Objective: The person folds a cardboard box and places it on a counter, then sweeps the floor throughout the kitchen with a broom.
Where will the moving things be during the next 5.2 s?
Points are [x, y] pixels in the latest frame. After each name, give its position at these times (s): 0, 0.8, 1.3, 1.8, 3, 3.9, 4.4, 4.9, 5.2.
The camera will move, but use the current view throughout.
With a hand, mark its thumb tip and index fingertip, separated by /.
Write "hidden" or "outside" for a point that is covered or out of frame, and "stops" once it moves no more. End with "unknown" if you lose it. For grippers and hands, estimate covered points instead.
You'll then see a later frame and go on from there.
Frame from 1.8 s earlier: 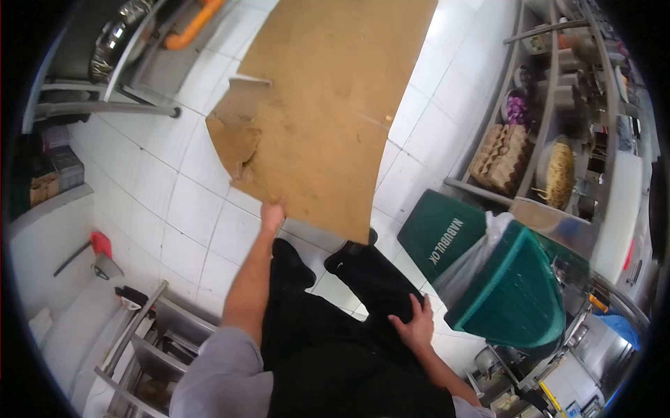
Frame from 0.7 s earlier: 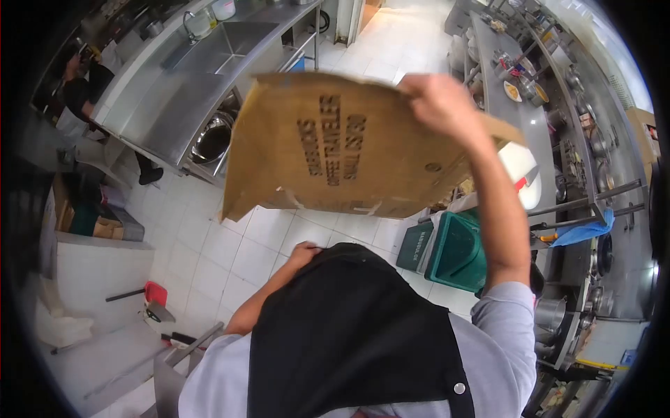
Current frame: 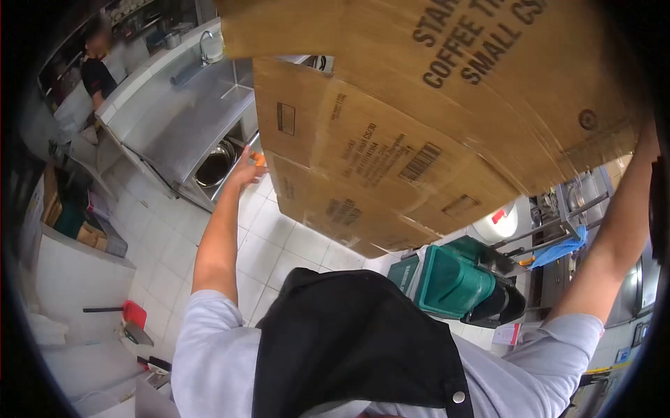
flattened brown cardboard box: [419, 131] [434, 111] [411, 140] [360, 232] [344, 186] [356, 245] [378, 150] [369, 134] [379, 113]
left hand: [267, 172]/[249, 148] [293, 183]/[293, 179] [292, 284]/[292, 278] [305, 283]/[302, 280] [242, 218]/[224, 171] [261, 288]/[273, 266] [277, 254]/[273, 225] [292, 163]/[297, 159] [332, 177]/[345, 174]

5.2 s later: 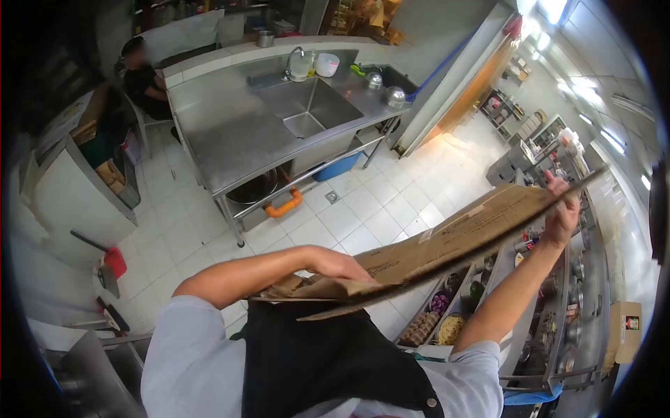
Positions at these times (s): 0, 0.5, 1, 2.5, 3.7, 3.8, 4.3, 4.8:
flattened brown cardboard box: [429, 254] [319, 296] [341, 294] [228, 139] [226, 132] stops
left hand: [353, 296]/[368, 293] [359, 327]/[364, 320] [329, 322]/[346, 279] [158, 142]/[155, 150] [337, 46]/[336, 33] [354, 30]/[353, 16] [358, 13]/[357, 3] [408, 24]/[410, 15]
right hand: [559, 202]/[555, 187] [309, 262]/[307, 255] [302, 309]/[298, 305] [332, 287]/[334, 290] [376, 230]/[375, 235] [373, 228]/[372, 231] [393, 236]/[393, 242] [405, 212]/[404, 218]

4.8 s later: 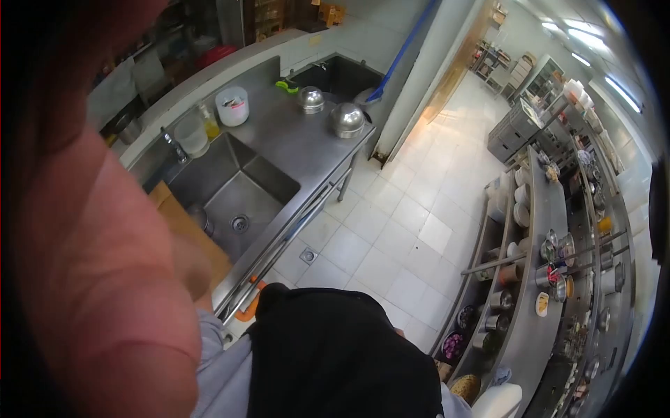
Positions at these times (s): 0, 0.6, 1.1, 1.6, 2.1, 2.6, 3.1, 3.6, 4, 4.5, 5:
left hand: [74, 260]/[27, 195] [588, 218]/[638, 188] [434, 18]/outside [403, 108]/[401, 101] [421, 91]/[412, 83] [449, 98]/[441, 87] [467, 159]/[469, 172] [465, 200]/[453, 201] [433, 236]/[418, 245] [386, 388]/[376, 394] outside
right hand: [387, 324]/[388, 325] [582, 145]/[586, 131] [531, 90]/[536, 76] [415, 169]/[416, 169] [394, 115]/[394, 116] [407, 145]/[406, 148] [415, 178]/[413, 179] [386, 183]/[383, 183] [360, 221]/[355, 217] [296, 293]/[294, 289] outside

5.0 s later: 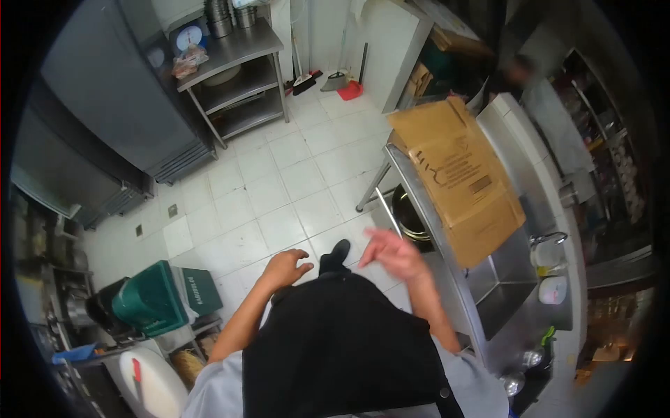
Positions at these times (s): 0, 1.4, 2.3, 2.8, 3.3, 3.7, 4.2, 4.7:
green broom with gray handle: [341, 52] [341, 52] [341, 52] [341, 52] [347, 15] [338, 13] [312, 5] [252, 38]
left hand: [312, 267]/[306, 257] [252, 114]/[251, 120] [285, 91]/[284, 94] [296, 64]/[296, 68] [315, 73]/[313, 78] [336, 84]/[338, 91] [326, 119]/[328, 128] [335, 144]/[342, 147]
right hand: [378, 257]/[365, 237] outside [350, 72]/[351, 77] [344, 27]/[345, 29] [345, 11]/[346, 8] [333, 2]/[334, 8] [304, 3]/[308, 8] [247, 14]/[255, 20]

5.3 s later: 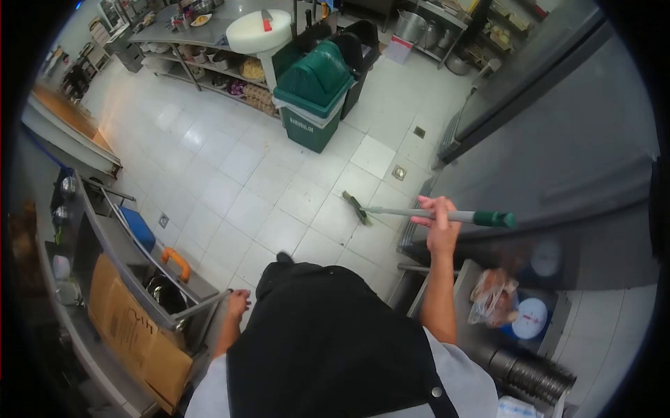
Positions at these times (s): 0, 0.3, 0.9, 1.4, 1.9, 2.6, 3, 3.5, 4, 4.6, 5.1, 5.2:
green broom with gray handle: [419, 213] [436, 181] [436, 140] [446, 91] [447, 88] [450, 56] [449, 81] [435, 73] [457, 61] [469, 89] [466, 77] [471, 75]
left hand: [249, 291]/[248, 292] [263, 274]/[263, 268] [358, 95]/[354, 96] [444, 61]/[442, 51] [445, 46]/[443, 46] [462, 32]/[460, 32] [451, 51]/[449, 51] [433, 38]/[432, 39] [450, 29]/[449, 29] [470, 48]/[469, 49] [471, 46]/[471, 46] [477, 41]/[475, 41]
right hand: [440, 197]/[430, 207] [469, 128]/[457, 142] [472, 76]/[467, 86] [475, 21]/[477, 26] outside/[470, 4] [469, 15]/[469, 16] [478, 9]/[480, 11] outside outside [498, 6]/[497, 11] [486, 15]/[487, 15] [491, 11]/[491, 12]

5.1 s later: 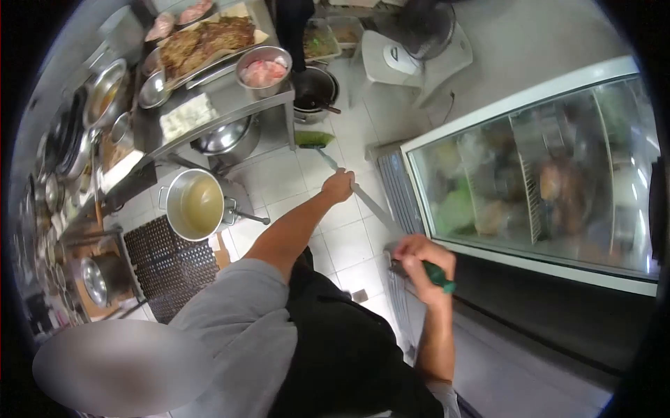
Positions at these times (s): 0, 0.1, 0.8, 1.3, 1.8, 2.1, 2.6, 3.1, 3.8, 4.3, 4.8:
green broom with gray handle: [368, 202] [380, 196] [369, 193] [371, 337] [325, 376] [342, 391] [378, 202] [418, 167] [398, 348] [363, 380] [317, 372]
left hand: [353, 184]/[351, 181] [364, 180]/[360, 178] [358, 175]/[352, 173] [362, 301]/[358, 294] [324, 338]/[326, 331] [342, 352]/[339, 342] [357, 190]/[356, 188] [394, 155]/[390, 150] [367, 334]/[368, 325] [345, 351]/[346, 346] [299, 319]/[303, 315]
right hand: [410, 263]/[417, 271] [445, 261]/[450, 274] [408, 251]/[416, 263] outside outside outside [429, 250]/[420, 246] [459, 206]/[454, 212] outside outside outside

